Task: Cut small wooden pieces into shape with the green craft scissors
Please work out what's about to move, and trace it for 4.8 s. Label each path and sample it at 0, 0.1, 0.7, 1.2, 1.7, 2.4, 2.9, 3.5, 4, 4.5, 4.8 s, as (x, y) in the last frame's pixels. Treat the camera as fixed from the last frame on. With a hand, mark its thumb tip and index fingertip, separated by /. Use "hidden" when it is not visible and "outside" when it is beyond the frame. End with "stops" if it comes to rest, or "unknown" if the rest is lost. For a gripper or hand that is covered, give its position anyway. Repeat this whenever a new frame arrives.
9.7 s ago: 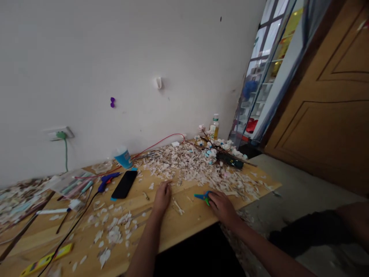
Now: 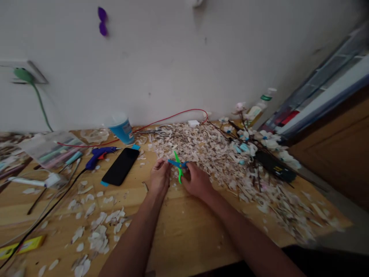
left hand: (169, 162)/(165, 161) (169, 162)/(165, 160) (175, 163)/(171, 162) stops

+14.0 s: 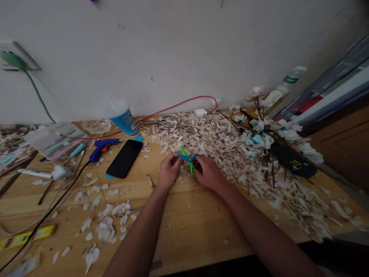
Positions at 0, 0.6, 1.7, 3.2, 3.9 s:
green and blue craft scissors: (190, 160) (190, 161) (183, 222) (228, 242) (219, 247)
small pale wood shaving: (179, 157) (178, 158) hidden (205, 244) (202, 246)
left hand: (184, 158)/(183, 158) (183, 158)/(182, 157) (188, 173)/(194, 170) (217, 253)/(208, 241) (213, 250)/(210, 248)
right hand: (195, 169)/(193, 163) (195, 169)/(194, 166) (195, 223)/(190, 212) (236, 260)/(232, 257) (231, 268)/(228, 261)

